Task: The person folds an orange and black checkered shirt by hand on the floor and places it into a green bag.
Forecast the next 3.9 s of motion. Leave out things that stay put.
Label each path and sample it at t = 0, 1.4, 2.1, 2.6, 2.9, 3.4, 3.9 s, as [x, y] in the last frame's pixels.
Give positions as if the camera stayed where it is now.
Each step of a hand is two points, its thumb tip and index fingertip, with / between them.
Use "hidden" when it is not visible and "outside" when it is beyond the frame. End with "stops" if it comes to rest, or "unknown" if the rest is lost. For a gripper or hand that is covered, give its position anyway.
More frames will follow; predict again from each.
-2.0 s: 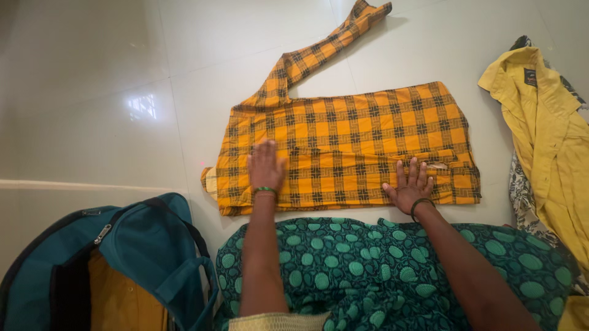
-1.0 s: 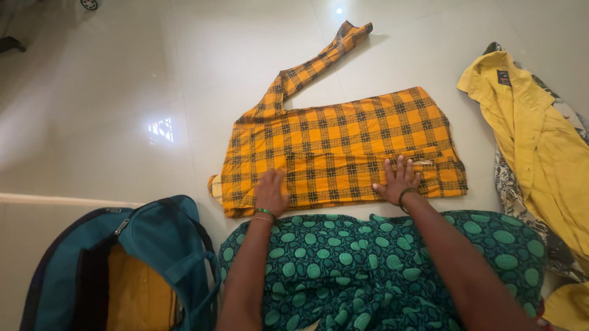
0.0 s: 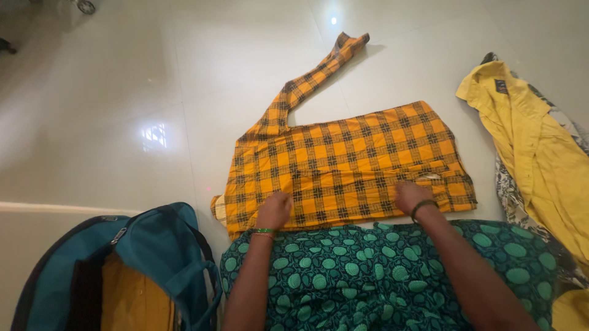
orange and black checkered shirt: [348, 172] [334, 176] [334, 173] [338, 171] [345, 187] [335, 194] [339, 189]
left hand: [290, 200]/[289, 198] [248, 167]/[231, 158] [253, 136]/[243, 133] [245, 144]/[243, 145] [264, 219]/[261, 218] [264, 233]/[266, 233] [214, 187]/[215, 187]
right hand: [396, 195]/[397, 192] [420, 121]/[433, 104] [407, 116]/[404, 114] [430, 124]/[428, 127] [450, 178]/[445, 176] [450, 191]/[443, 185] [433, 147]/[442, 147]

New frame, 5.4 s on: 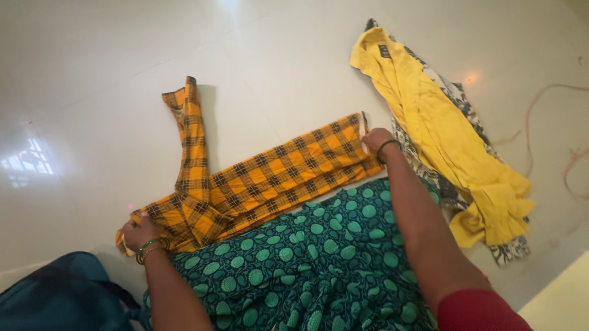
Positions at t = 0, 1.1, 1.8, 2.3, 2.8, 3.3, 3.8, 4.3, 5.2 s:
orange and black checkered shirt: [262, 184] [270, 175] [263, 173] [263, 175] [263, 176] [264, 180] [253, 184] [256, 181] [258, 173]
left hand: [143, 209]/[135, 218] [145, 214]/[135, 209] [172, 210]/[164, 189] [186, 175]/[166, 165] [221, 199]/[223, 197] [183, 210]/[183, 205] [169, 208]/[170, 198] [241, 210]/[228, 174] [141, 185]/[128, 170]
right hand: [360, 137]/[369, 144] [353, 135]/[356, 133] [287, 154]/[291, 130] [315, 133]/[326, 113] [312, 134]/[322, 115] [234, 178]/[242, 154] [293, 225]/[288, 231] [242, 168]/[233, 157] [232, 180]/[225, 158]

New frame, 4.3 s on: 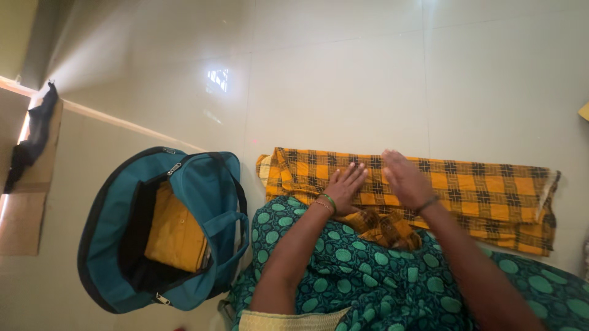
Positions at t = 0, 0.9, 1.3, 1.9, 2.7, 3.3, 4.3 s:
orange and black checkered shirt: [391, 193] [397, 187] [395, 185] [387, 185] [387, 190] [388, 185] [402, 145]
left hand: [361, 210]/[367, 172] [296, 144]/[293, 127] [317, 159]/[315, 140] [321, 165]/[318, 146] [355, 178]/[357, 159] [285, 151]/[261, 155] [328, 112]/[315, 97]
right hand: [386, 175]/[382, 160] [366, 179]/[372, 155] [359, 173]/[366, 149] [467, 168]/[486, 148] [422, 182]/[432, 171] [527, 184]/[560, 197] [483, 124]/[498, 121]

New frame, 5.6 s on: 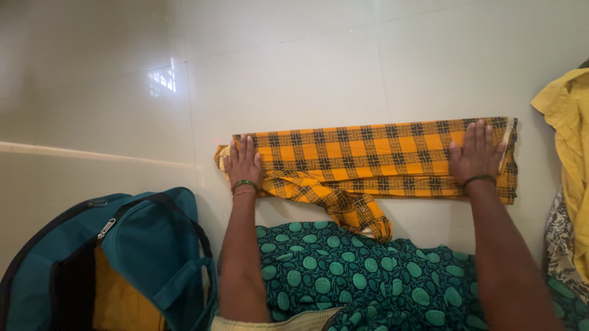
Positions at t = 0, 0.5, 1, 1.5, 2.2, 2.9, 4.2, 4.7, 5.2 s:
left hand: [258, 154]/[249, 137] [349, 160]/[349, 137] [261, 147]/[252, 130] [272, 152]/[263, 133] [274, 154]/[267, 134] [274, 153]/[269, 133] [277, 154]/[272, 133] [362, 153]/[359, 134] [323, 139]/[318, 119]
right hand: [452, 142]/[473, 122] [414, 150]/[428, 129] [418, 153]/[431, 131] [412, 142]/[425, 122] [290, 152]/[291, 128] [353, 139]/[360, 116] [481, 136]/[501, 113] [419, 139]/[433, 117] [422, 140]/[436, 116]

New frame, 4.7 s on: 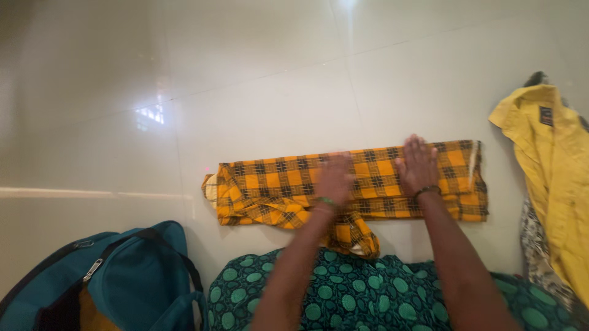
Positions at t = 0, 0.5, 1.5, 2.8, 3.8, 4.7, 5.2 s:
left hand: [347, 175]/[342, 157] [308, 164]/[303, 146] [283, 175]/[278, 156] [258, 173]/[250, 156] [258, 172]/[251, 154] [263, 171]/[254, 154] [368, 180]/[366, 158]
right hand: [398, 158]/[409, 138] [400, 159]/[410, 136] [403, 162]/[414, 140] [294, 174]/[299, 150] [389, 160]/[403, 135] [455, 150]/[474, 130] [416, 158]/[429, 136]

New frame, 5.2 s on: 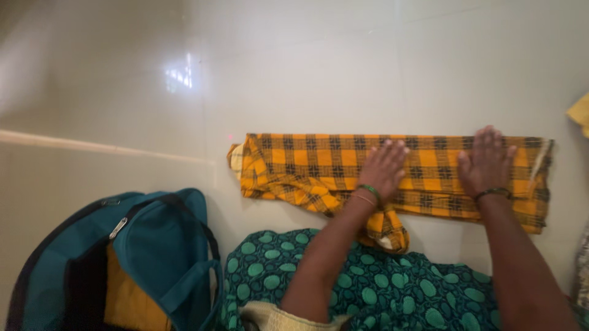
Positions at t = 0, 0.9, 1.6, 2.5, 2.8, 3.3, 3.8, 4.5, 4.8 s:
orange and black checkered shirt: [382, 175] [390, 177] [389, 201] [358, 290] [375, 305] outside outside [369, 251] [367, 213]
left hand: [403, 171]/[405, 147] [304, 176]/[297, 154] [346, 259]/[353, 223] outside outside outside outside [367, 323]/[360, 289] [367, 304]/[362, 267]
right hand: [463, 153]/[482, 129] [433, 174]/[453, 150] [394, 299]/[391, 293] outside outside outside outside [413, 317]/[411, 292] outside/[377, 281]

